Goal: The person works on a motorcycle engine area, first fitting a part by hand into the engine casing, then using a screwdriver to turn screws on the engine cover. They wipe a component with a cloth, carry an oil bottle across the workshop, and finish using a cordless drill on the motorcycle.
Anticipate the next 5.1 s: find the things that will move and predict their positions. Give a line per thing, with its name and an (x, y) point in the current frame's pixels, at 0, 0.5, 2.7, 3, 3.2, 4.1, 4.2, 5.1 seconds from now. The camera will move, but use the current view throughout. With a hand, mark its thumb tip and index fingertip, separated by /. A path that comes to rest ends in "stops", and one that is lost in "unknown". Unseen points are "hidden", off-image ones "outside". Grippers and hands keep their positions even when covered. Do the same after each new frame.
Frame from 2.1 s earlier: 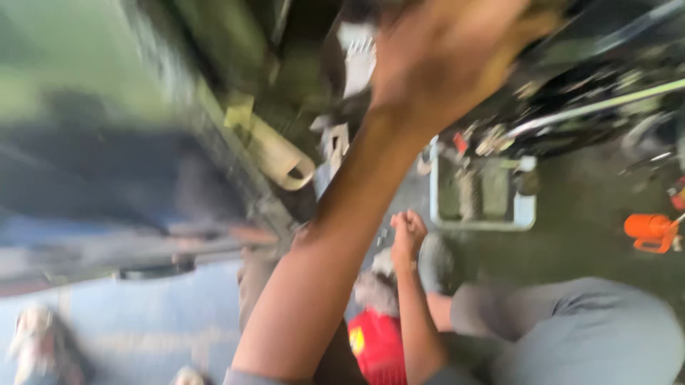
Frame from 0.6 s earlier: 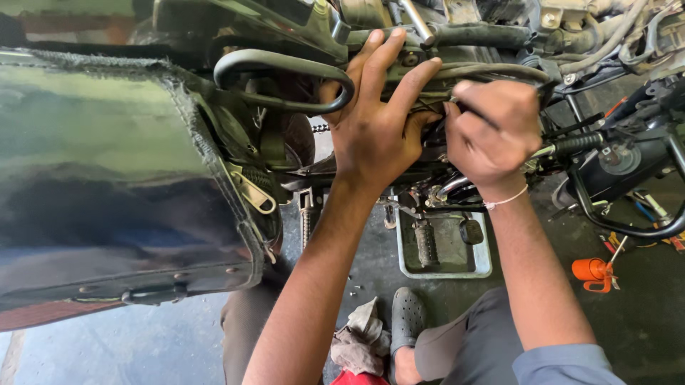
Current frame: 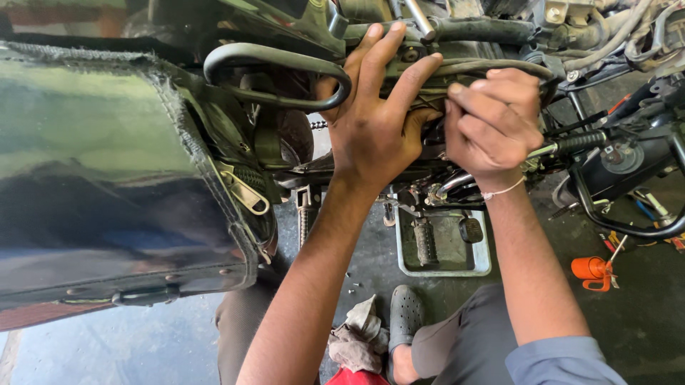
small silver screw: (447, 96) (447, 94) hidden hidden hidden (463, 90) stops
small silver screw: (351, 291) (351, 291) hidden (351, 273) (371, 234) (416, 154) stops
right hand: (444, 98)/(461, 118) (446, 96)/(461, 121) (346, 290)/(345, 287) (351, 267)/(354, 263) (371, 235)/(373, 234) (405, 155)/(417, 159) stops

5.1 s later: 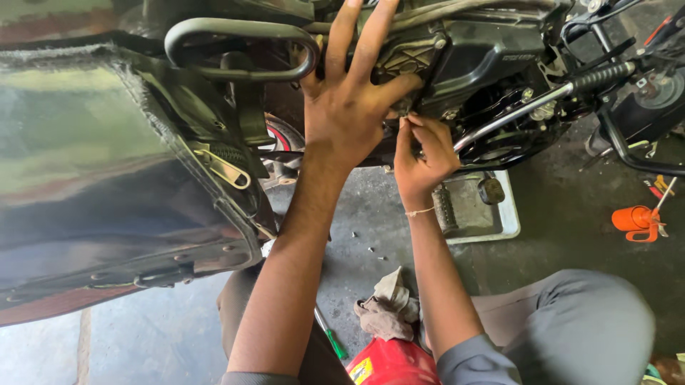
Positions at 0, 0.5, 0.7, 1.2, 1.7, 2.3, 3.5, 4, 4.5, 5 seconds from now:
small silver screw: (382, 258) (382, 258) (382, 258) (382, 258) (382, 258) (382, 258) (382, 258) (382, 258) (382, 258) (387, 241)
right hand: (404, 119)/(412, 125) (400, 120)/(410, 123) (405, 116)/(411, 119) (403, 119)/(412, 124) (407, 116)/(411, 122) (407, 120)/(411, 122) (409, 118)/(414, 120) (408, 118)/(414, 120) (403, 167)/(399, 180) (382, 256)/(380, 250)

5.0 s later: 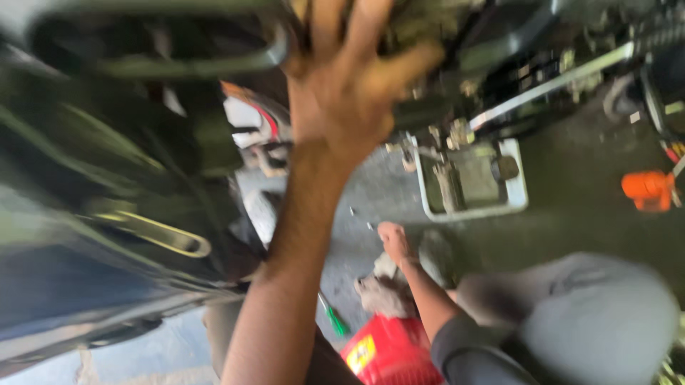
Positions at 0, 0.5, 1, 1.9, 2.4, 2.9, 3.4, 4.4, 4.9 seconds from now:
small silver screw: (388, 224) (394, 204) (391, 64) (386, 41) (384, 39) (381, 34) (380, 43) (385, 36) hidden
left hand: (394, 77)/(429, 55) (398, 81)/(389, 7) (401, 72)/outside (374, 53)/outside (377, 56)/outside (375, 52)/outside (380, 48)/outside (381, 45)/outside (375, 52)/outside
right hand: (382, 233)/(379, 227) (393, 201)/(395, 199) (404, 47)/(412, 53) (388, 52)/(389, 51) (386, 42)/(393, 46) (385, 39)/(392, 53) (384, 35)/(403, 64) (385, 34)/(401, 57) (383, 43)/(398, 59)

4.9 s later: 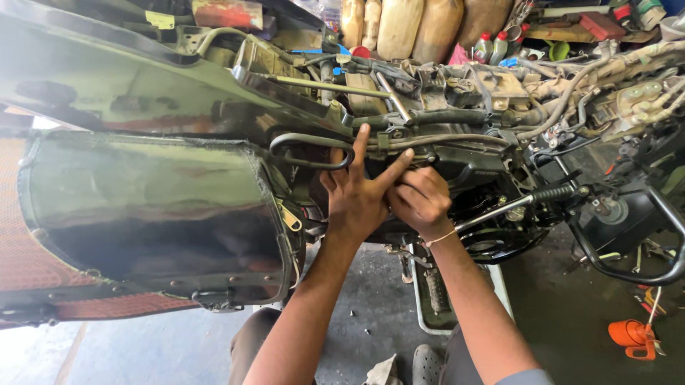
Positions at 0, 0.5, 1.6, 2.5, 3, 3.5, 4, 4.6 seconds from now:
small silver screw: (367, 330) (367, 330) (372, 324) (386, 294) (432, 191) (423, 190) (427, 184) (426, 182)
left hand: (386, 183)/(410, 154) (382, 187)/(409, 155) (395, 198)/(385, 170) (396, 197)/(403, 155) (394, 185)/(409, 155) stops
right hand: (389, 178)/(396, 186) (390, 179)/(397, 188) (369, 318)/(371, 320) (384, 293)/(385, 290) (424, 191)/(429, 197) (423, 187)/(425, 194) (420, 185)/(424, 190) (424, 190)/(426, 191)

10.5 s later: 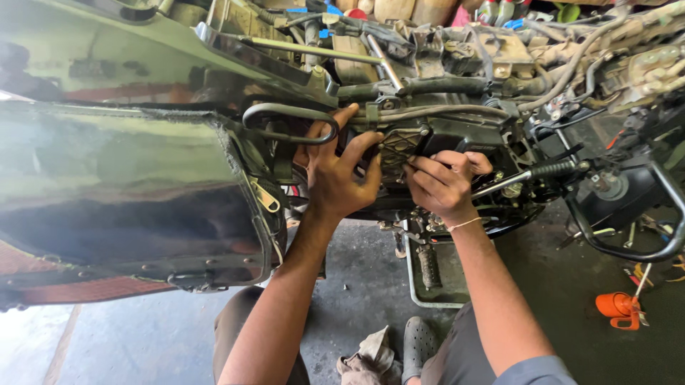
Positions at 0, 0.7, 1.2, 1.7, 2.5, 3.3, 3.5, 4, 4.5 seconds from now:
small silver screw: (346, 287) (346, 287) (350, 303) (356, 272) (373, 191) (377, 183) hidden hidden hidden
right hand: (410, 165)/(416, 177) (371, 244)/(383, 254) (341, 298)/(347, 289) (318, 290)/(320, 285) (376, 186)/(381, 190) (380, 180)/(384, 186) (377, 182)/(379, 187) stops

